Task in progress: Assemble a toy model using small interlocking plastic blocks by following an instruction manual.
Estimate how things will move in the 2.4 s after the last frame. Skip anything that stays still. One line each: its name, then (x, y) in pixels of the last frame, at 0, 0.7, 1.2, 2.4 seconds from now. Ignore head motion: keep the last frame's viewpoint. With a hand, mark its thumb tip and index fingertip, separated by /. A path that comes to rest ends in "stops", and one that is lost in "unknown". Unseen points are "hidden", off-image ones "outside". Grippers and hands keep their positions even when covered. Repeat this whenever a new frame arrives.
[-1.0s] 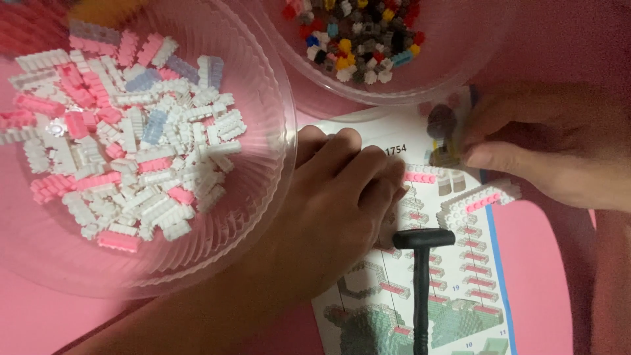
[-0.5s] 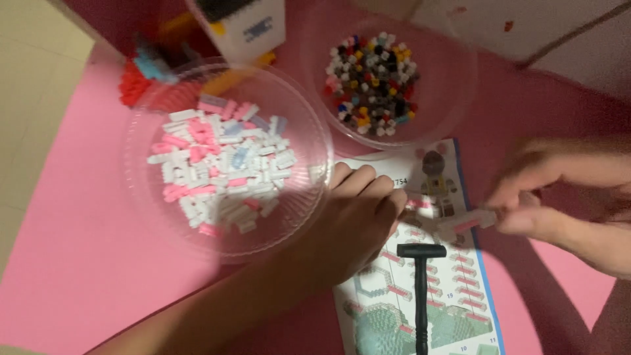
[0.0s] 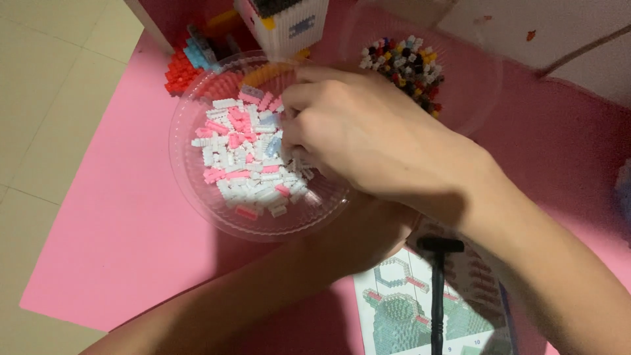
left hand: (401, 210)/(412, 213) (395, 223)/(390, 238) (401, 224)/(408, 221) (453, 228)/(420, 206)
right hand: (295, 151)/(313, 150) (295, 160)/(314, 144) (288, 158)/(312, 156) (521, 205)/(507, 183)

